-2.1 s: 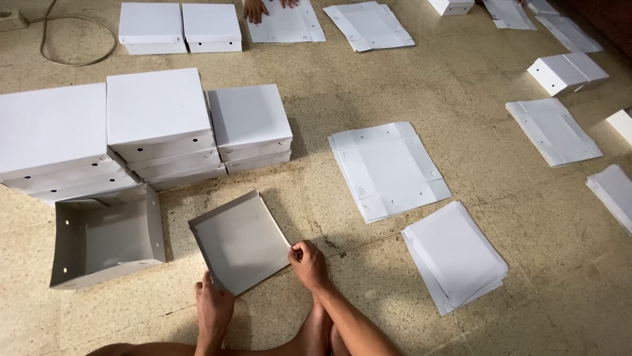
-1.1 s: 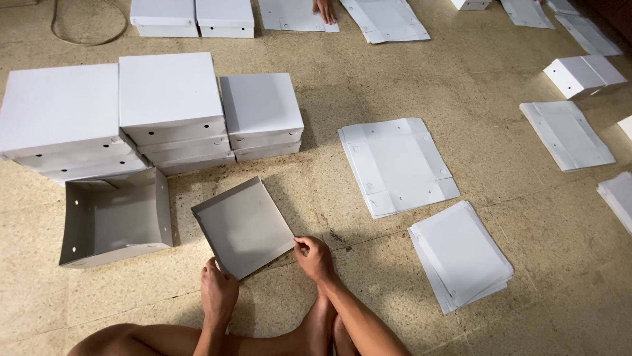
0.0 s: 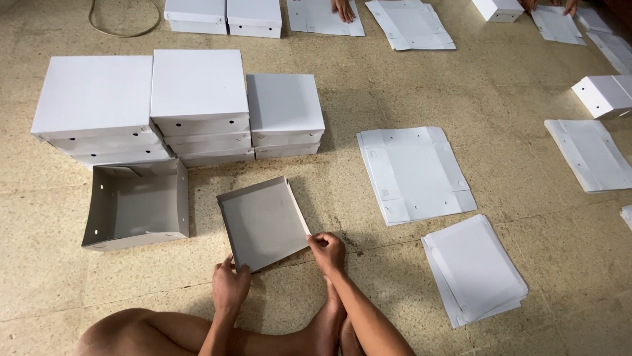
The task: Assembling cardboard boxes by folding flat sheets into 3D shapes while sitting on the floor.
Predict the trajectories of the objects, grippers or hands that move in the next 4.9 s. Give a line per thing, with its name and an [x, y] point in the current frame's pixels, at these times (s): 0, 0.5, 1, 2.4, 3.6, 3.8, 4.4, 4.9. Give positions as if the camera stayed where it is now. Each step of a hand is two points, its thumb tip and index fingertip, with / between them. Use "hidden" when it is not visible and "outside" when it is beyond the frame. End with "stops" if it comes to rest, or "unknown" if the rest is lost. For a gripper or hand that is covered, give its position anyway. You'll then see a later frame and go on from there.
left hand: [243, 267]/[239, 260] [247, 261]/[242, 254] [239, 260]/[235, 251] [235, 261]/[231, 246] [233, 261]/[233, 247] [236, 259]/[234, 247] [230, 263]/[234, 250] [241, 260]/[236, 249]
right hand: [308, 238]/[311, 243] [308, 235]/[314, 245] [306, 234]/[311, 226] [304, 243]/[307, 226] stops

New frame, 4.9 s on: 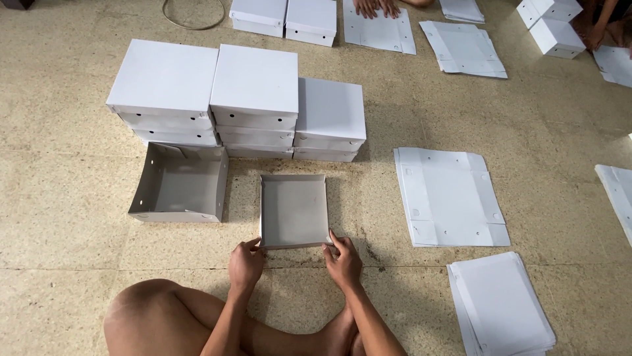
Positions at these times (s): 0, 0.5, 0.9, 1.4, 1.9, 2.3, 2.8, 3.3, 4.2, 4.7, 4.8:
shallow white cardboard box lid with grey inside: [294, 211] [290, 209] [289, 210] [291, 210] [290, 209] [289, 210] [289, 210] [293, 209] [282, 196] [284, 190] [285, 191]
left hand: [266, 253]/[263, 242] [256, 247]/[254, 237] [258, 248]/[257, 241] [259, 250]/[253, 238] [259, 247]/[257, 237] [256, 246]/[255, 237] [254, 246]/[254, 239] [255, 243]/[256, 237] [304, 238]/[312, 214] [298, 227]/[297, 215] [302, 231]/[303, 222]
right hand: [325, 249]/[331, 232] [320, 251]/[325, 235] [319, 248]/[322, 233] [317, 250]/[325, 231] [322, 246]/[323, 231] [321, 248]/[323, 230] [323, 247]/[323, 231] [326, 245]/[330, 228] [313, 227]/[314, 208] [297, 223]/[304, 220] [301, 228]/[314, 219]

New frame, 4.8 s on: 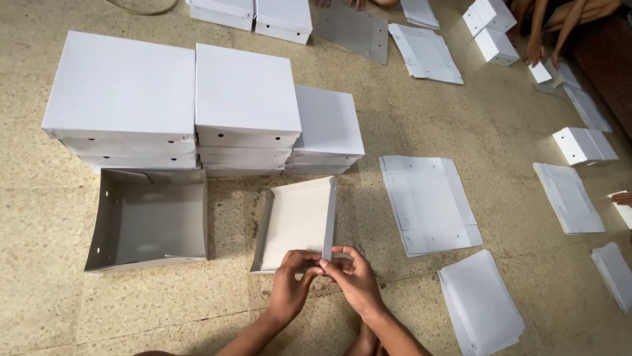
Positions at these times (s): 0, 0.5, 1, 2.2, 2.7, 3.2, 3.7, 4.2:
shallow white cardboard box lid with grey inside: [295, 222] [296, 223] [292, 223] [288, 224] [288, 224] [287, 225] [283, 225] [281, 224]
right hand: [322, 265]/[330, 251] [323, 265]/[332, 249] [324, 264]/[324, 263] [329, 263]/[324, 262] [325, 269]/[323, 265] [324, 273]/[323, 269] [322, 273]/[322, 269] [320, 276]/[318, 267]

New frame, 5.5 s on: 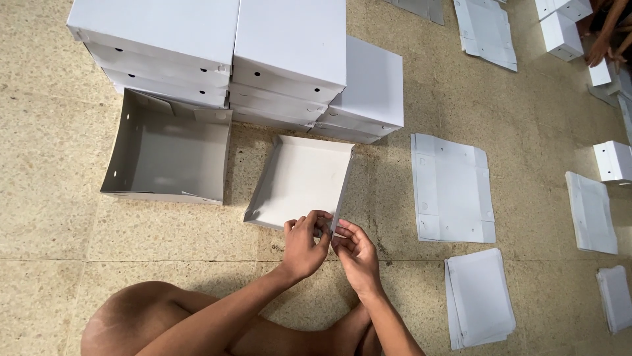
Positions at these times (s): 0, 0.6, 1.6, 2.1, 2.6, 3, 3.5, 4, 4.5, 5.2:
shallow white cardboard box lid with grey inside: [301, 183] [305, 182] [338, 201] [339, 198] [344, 190] [345, 191] [347, 192] [347, 186] [318, 185] [317, 191]
left hand: [325, 234]/[330, 220] [337, 233]/[340, 238] [306, 221]/[315, 225] [299, 215]/[278, 187] [290, 209]/[291, 193] [291, 207]/[294, 191] [295, 206]/[298, 192] [310, 209]/[294, 193] [334, 231]/[337, 238] [333, 234]/[341, 234]
right hand: [334, 244]/[339, 221] [338, 242]/[346, 219] [392, 224]/[398, 208] [393, 222]/[393, 210] [385, 223]/[389, 208] [383, 223]/[381, 217] [381, 221]/[385, 209] [385, 220]/[387, 207] [343, 237]/[348, 216] [342, 236]/[349, 218]

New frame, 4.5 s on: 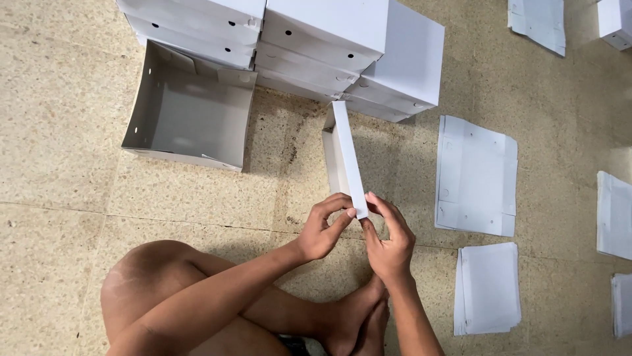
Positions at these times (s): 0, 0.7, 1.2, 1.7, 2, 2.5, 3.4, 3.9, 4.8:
shallow white cardboard box lid with grey inside: [344, 160] [342, 167] [339, 163] [337, 161] [336, 157] [336, 154] [332, 149] [336, 148] [326, 245]
left hand: [356, 210]/[358, 217] [354, 213]/[364, 214] [357, 211]/[362, 213] [353, 207]/[359, 209] [354, 208]/[359, 206] [355, 208]/[361, 206] [355, 204]/[359, 206] [356, 204]/[361, 206] [357, 297]/[354, 288]
right hand: [364, 217]/[372, 196] [363, 215]/[373, 198] [355, 213]/[376, 193] [357, 217]/[373, 205] [361, 219]/[374, 212] [360, 216]/[365, 211] [358, 213]/[363, 210] [358, 213]/[364, 212] [351, 308]/[352, 233]

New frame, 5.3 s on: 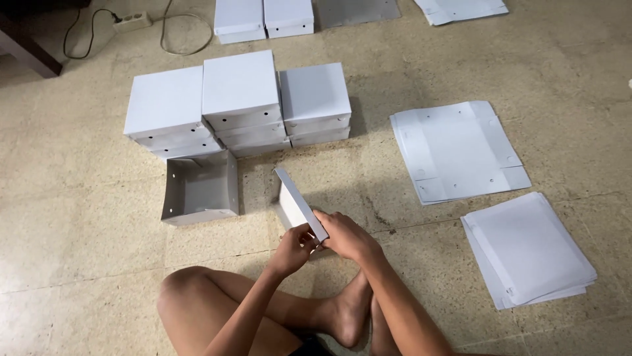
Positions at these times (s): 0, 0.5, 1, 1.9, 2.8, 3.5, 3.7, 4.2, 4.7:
left hand: [321, 240]/[323, 237] [335, 237]/[338, 234] [296, 246]/[306, 230] [275, 245]/[275, 244] [281, 242]/[276, 242] [278, 240]/[276, 240] [275, 242]/[272, 243] [279, 243]/[277, 242] [276, 234]/[275, 236]
right hand: [315, 250]/[310, 212] [339, 234]/[339, 200] [328, 234]/[326, 222] [330, 230]/[332, 231] [325, 221]/[328, 221] stops

